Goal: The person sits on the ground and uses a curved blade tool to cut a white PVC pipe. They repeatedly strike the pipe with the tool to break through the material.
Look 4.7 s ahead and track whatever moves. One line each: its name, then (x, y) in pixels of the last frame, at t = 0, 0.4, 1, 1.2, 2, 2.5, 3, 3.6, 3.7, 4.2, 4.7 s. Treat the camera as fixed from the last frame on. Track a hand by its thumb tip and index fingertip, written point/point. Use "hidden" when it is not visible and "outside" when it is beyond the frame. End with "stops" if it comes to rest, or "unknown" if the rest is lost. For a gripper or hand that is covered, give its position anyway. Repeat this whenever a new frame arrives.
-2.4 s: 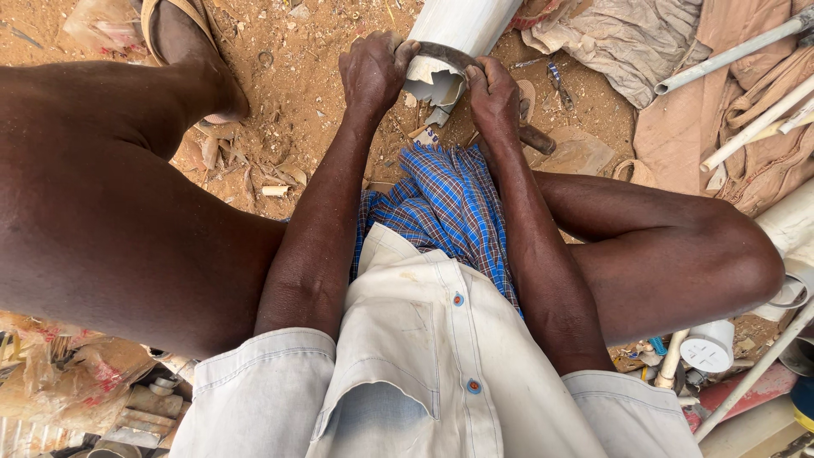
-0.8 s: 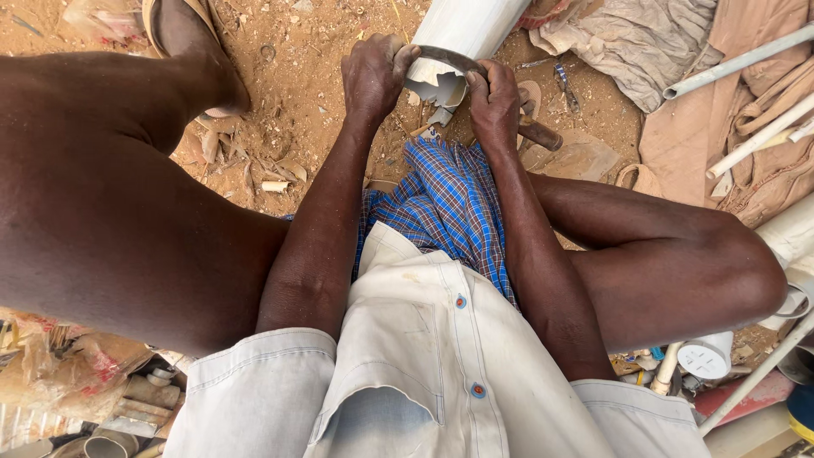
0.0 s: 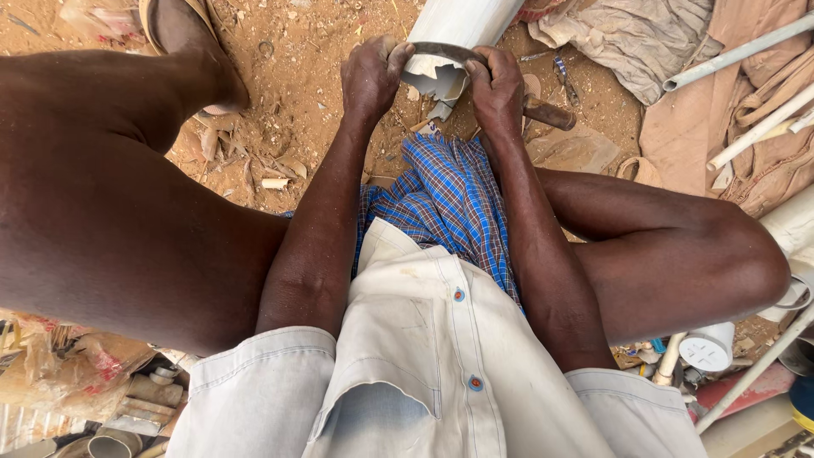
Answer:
curved sickle with wooden handle: (463, 55) (461, 61) (462, 56) (462, 65) (462, 58) (465, 53) (465, 53) (459, 56) (461, 65) (462, 62) (466, 74)
left hand: (407, 44)/(399, 62) (409, 46)/(402, 59) (405, 49)/(399, 67) (406, 51)/(397, 70) (405, 53)/(396, 75) (405, 64)/(397, 82) (409, 53)/(402, 73) (407, 57)/(401, 72) (407, 60)/(399, 75) (415, 57)/(406, 70) (416, 53)/(408, 67)

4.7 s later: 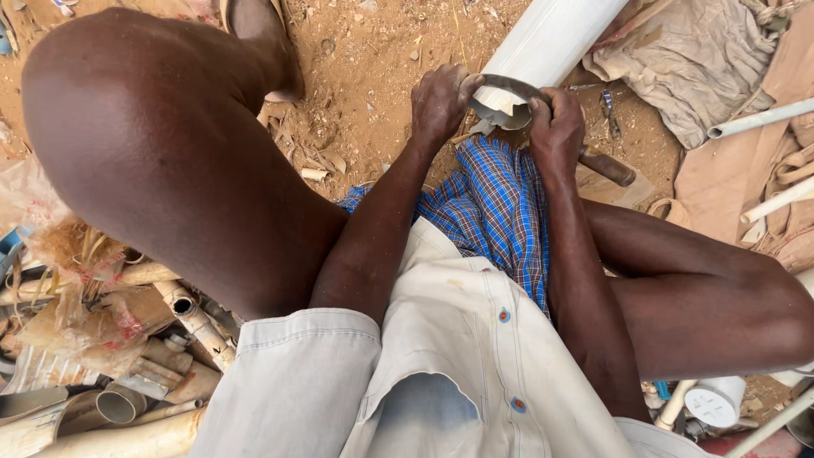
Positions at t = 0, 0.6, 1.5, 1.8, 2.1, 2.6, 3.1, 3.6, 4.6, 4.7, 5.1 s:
curved sickle with wooden handle: (527, 92) (531, 86) (538, 85) (534, 91) (533, 90) (532, 89) (535, 80) (545, 76) (554, 33) (559, 31) (510, 54)
wide white PVC pipe with jagged end: (546, 47) (546, 47) (546, 47) (546, 47) (546, 47) (546, 47) (546, 47) (546, 47) (510, 52) (504, 51) (488, 44)
left hand: (481, 64)/(469, 76) (479, 77)/(465, 88) (487, 76)/(472, 91) (487, 77)/(474, 91) (487, 71)/(474, 87) (484, 75)/(473, 90) (478, 39)/(471, 42) (473, 78)/(465, 99) (452, 68)/(462, 57) (446, 65)/(456, 58) (445, 62)/(443, 52)
right hand: (537, 87)/(540, 82) (540, 100)/(545, 94) (548, 101)/(547, 99) (544, 102)/(542, 102) (545, 95)/(545, 94) (545, 99)/(545, 97) (550, 99)/(549, 93) (562, 99)/(564, 89) (566, 67)/(567, 52) (565, 61)/(565, 48) (508, 87)/(522, 62)

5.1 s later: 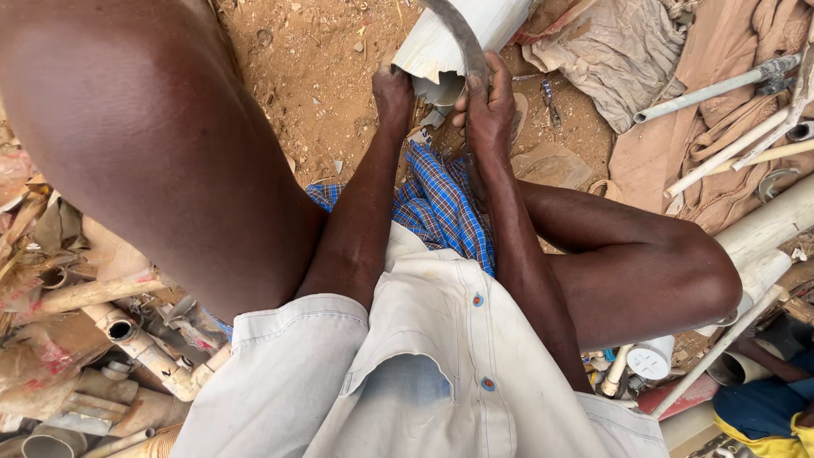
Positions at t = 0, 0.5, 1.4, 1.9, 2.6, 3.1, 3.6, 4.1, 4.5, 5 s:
curved sickle with wooden handle: (469, 48) (455, 44) (412, 69) (444, 41) (430, 64) (439, 42) (422, 66) (422, 67) (421, 65) (437, 55)
wide white PVC pipe with jagged end: (455, 36) (471, 22) (468, 23) (469, 19) (471, 21) (476, 14) (476, 17) (478, 32) (467, 37) (472, 26)
left hand: (404, 59)/(399, 49) (408, 60)/(408, 56) (408, 73)/(407, 70) (410, 77)/(411, 78) (408, 75)/(413, 69) (410, 77)/(416, 81) (402, 71)/(413, 74) (408, 80)/(416, 85) (409, 82)/(415, 82) (404, 75)/(417, 79)
right hand: (470, 80)/(481, 56) (465, 83)/(481, 52) (440, 85)/(443, 58) (459, 86)/(463, 59) (457, 85)/(454, 57) (456, 82)/(458, 54) (442, 83)/(437, 50) (440, 87)/(440, 61) (441, 93)/(441, 64) (447, 80)/(451, 50)

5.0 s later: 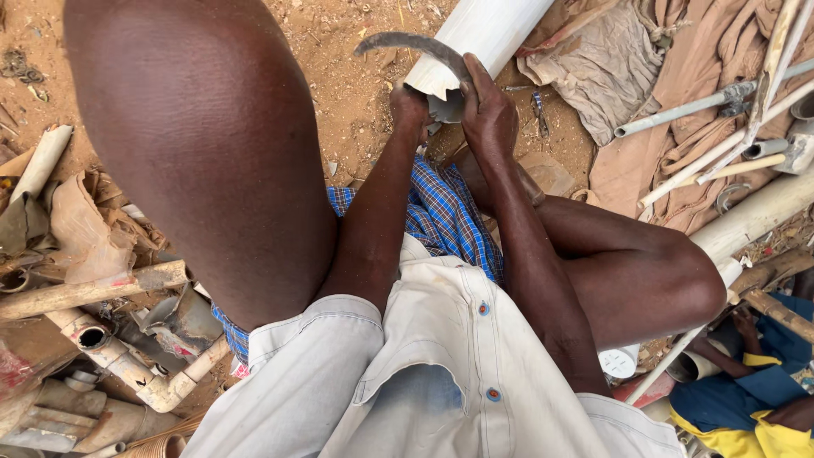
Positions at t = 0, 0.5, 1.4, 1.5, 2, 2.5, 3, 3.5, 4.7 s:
curved sickle with wooden handle: (452, 60) (430, 76) (449, 54) (436, 70) (432, 63) (443, 72) (484, 57) (472, 60) (468, 65)
wide white PVC pipe with jagged end: (482, 34) (482, 40) (483, 39) (485, 32) (483, 34) (497, 43) (533, 52) (518, 45) (515, 59)
left hand: (409, 76)/(419, 81) (413, 82)/(420, 86) (421, 78)/(426, 80) (421, 73)/(421, 76) (425, 77)/(421, 78) (427, 82)/(418, 69) (444, 95)/(438, 65) (430, 89)/(435, 64) (443, 38)/(445, 58)
right hand: (459, 85)/(466, 57) (449, 88)/(449, 59) (461, 91)/(468, 64) (455, 88)/(459, 62) (449, 97)/(457, 71) (456, 100)/(465, 73) (491, 95)/(502, 68) (484, 94)/(494, 67) (479, 96)/(488, 70)

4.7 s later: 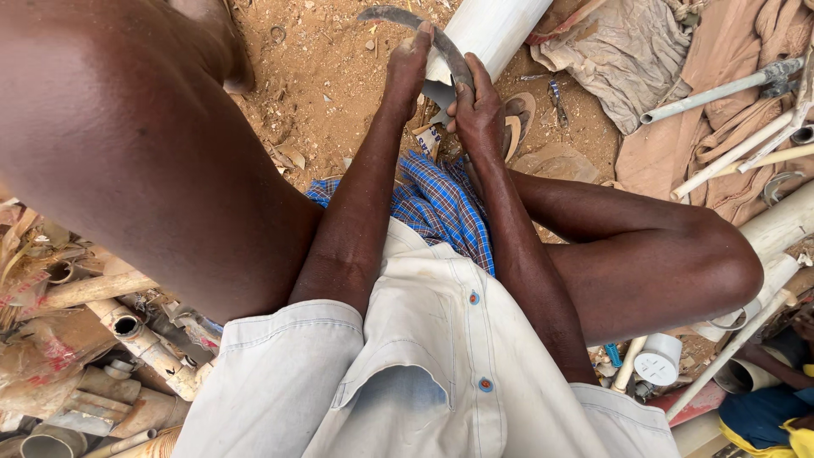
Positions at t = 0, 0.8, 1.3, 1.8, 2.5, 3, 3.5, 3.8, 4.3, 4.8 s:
curved sickle with wooden handle: (450, 53) (450, 60) (451, 79) (456, 78) (459, 75) (458, 80) (458, 83) (465, 79) (474, 79) (482, 90)
left hand: (422, 28)/(431, 49) (457, 36)/(440, 40) (458, 37)/(430, 29) (447, 36)/(430, 41) (448, 42)/(427, 51) (451, 44)/(430, 51) (449, 42)/(433, 48) (450, 42)/(429, 48) (442, 47)/(426, 55) (438, 74)/(424, 84)
right hand: (460, 85)/(469, 57) (453, 88)/(468, 57) (458, 120)/(470, 86) (468, 119)/(475, 89) (476, 123)/(485, 96) (476, 126)/(483, 98) (478, 121)/(486, 93) (485, 121)/(491, 95) (503, 101)/(498, 77) (506, 93)/(497, 88)

